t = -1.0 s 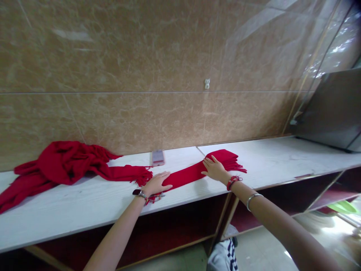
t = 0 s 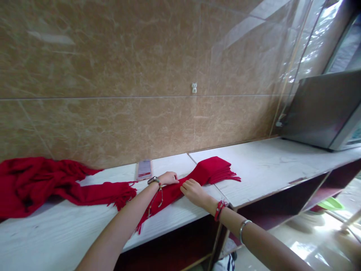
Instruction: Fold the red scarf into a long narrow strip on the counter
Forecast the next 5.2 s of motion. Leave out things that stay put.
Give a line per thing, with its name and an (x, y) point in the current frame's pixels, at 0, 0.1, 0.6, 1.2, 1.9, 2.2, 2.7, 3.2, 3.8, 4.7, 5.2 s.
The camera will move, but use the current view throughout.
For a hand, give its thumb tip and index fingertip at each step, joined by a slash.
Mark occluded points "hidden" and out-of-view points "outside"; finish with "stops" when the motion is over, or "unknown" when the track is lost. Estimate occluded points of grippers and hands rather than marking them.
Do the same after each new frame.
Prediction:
folded red fringed scarf: (192, 176) (193, 175) (188, 175) (206, 154) (219, 166) (218, 165) (220, 168) (217, 167) (220, 168) (222, 167) (220, 170)
left hand: (178, 183)/(177, 183) (179, 183)/(177, 184) (183, 177)/(178, 179) (201, 139)/(201, 135) (209, 171)/(209, 161) (203, 172)/(208, 161) (208, 160)/(213, 156) (204, 154)/(210, 150) (210, 165)/(217, 163) (215, 161)/(212, 160) (222, 180)/(215, 163)
right hand: (183, 191)/(182, 191) (184, 189)/(183, 190) (188, 186)/(185, 186) (212, 144)/(206, 141) (226, 162)/(217, 156) (227, 162)/(217, 155) (224, 164)/(216, 157) (218, 163)/(210, 156) (228, 161)/(218, 156) (222, 153)/(215, 149) (222, 163)/(215, 161)

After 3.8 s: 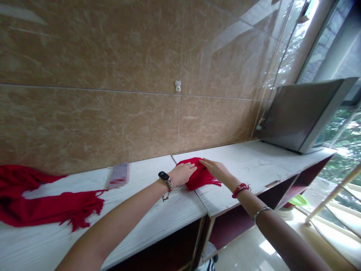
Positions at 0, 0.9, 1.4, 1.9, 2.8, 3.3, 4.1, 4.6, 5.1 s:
folded red fringed scarf: (199, 175) (201, 173) (201, 176) (198, 177) (187, 180) (114, 200) (92, 208) stops
crumpled red scarf: (28, 199) (28, 199) (28, 199) (28, 199) (28, 199) (28, 199) outside outside outside
left hand: (189, 171)/(198, 168) (196, 166)/(193, 164) (202, 187)/(197, 167) (201, 188)/(195, 167) (184, 193)/(183, 173) (114, 215)/(119, 187) (49, 225)/(65, 214) (4, 229)/(22, 213) outside/(7, 215)
right hand: (209, 166)/(199, 160) (204, 157)/(198, 153) (204, 167)/(198, 165) unknown

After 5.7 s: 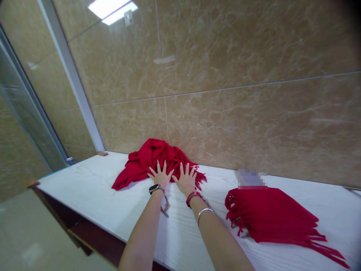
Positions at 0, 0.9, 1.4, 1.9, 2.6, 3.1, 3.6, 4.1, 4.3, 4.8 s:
left hand: (173, 170)/(164, 161) (171, 167)/(164, 159) (174, 174)/(164, 163) (177, 189)/(172, 175) (179, 172)/(179, 162) (180, 177)/(181, 165) (180, 192)/(175, 176) (179, 200)/(173, 183) (177, 199)/(171, 183) (279, 217)/(267, 180)
right hand: (173, 175)/(182, 163) (172, 166)/(179, 154) (179, 174)/(186, 162) (186, 188)/(195, 177) (181, 169)/(189, 164) (183, 175)/(191, 169) (189, 194)/(199, 184) (221, 253)/(221, 221) outside/(269, 258) (330, 245)/(308, 211)

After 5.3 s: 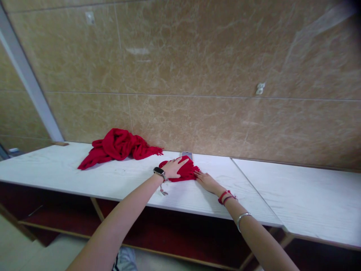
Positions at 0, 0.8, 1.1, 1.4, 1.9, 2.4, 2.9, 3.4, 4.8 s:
folded red fringed scarf: (184, 170) (162, 171) (163, 172) (159, 167) (165, 170) stops
left hand: (179, 177)/(188, 159) (144, 171)/(157, 162) (152, 176)/(161, 161) (176, 178)/(180, 169) (181, 177)/(182, 171) stops
right hand: (196, 179)/(192, 173) (204, 183)/(201, 177) (195, 179)/(195, 170) (185, 178)/(185, 170) (210, 175)/(209, 170) (197, 172)/(196, 169) (195, 178)/(197, 165) (207, 177)/(204, 170) (212, 180)/(212, 183)

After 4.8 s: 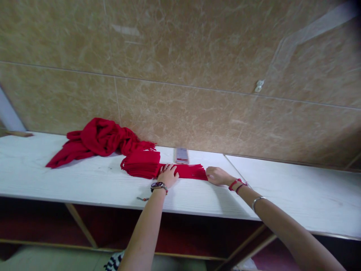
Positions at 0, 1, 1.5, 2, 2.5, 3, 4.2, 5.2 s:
folded red fringed scarf: (160, 169) (160, 169) (158, 169) (157, 167) (159, 171) (156, 172) (184, 179) (183, 178)
left hand: (177, 173)/(177, 168) (177, 173)/(177, 168) (177, 174)/(177, 168) (177, 172)/(178, 165) (153, 165)/(157, 157) (136, 158)/(142, 152) (180, 177)/(179, 169) (179, 177)/(179, 172)
right hand: (209, 178)/(209, 181) (205, 169)/(202, 169) (192, 177)/(188, 171) (189, 174)/(188, 166) (184, 177)/(182, 169) (190, 179)/(186, 173) (198, 181)/(195, 171) (198, 180)/(196, 172)

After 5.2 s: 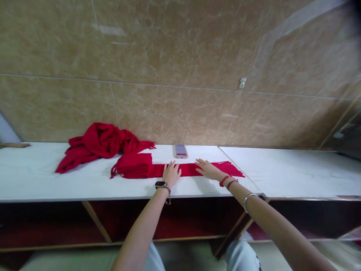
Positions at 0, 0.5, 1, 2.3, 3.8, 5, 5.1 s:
folded red fringed scarf: (183, 169) (168, 172) (174, 172) (173, 173) (168, 172) (180, 171) (179, 171)
left hand: (180, 169)/(179, 165) (121, 155)/(121, 154) (117, 161)/(118, 163) (118, 173)/(121, 164) (138, 144)/(140, 139) (149, 169)/(146, 158) (148, 169)/(144, 157)
right hand: (197, 169)/(194, 164) (158, 159)/(155, 159) (120, 171)/(122, 168) (124, 170)/(125, 169) (149, 143)/(146, 140) unknown

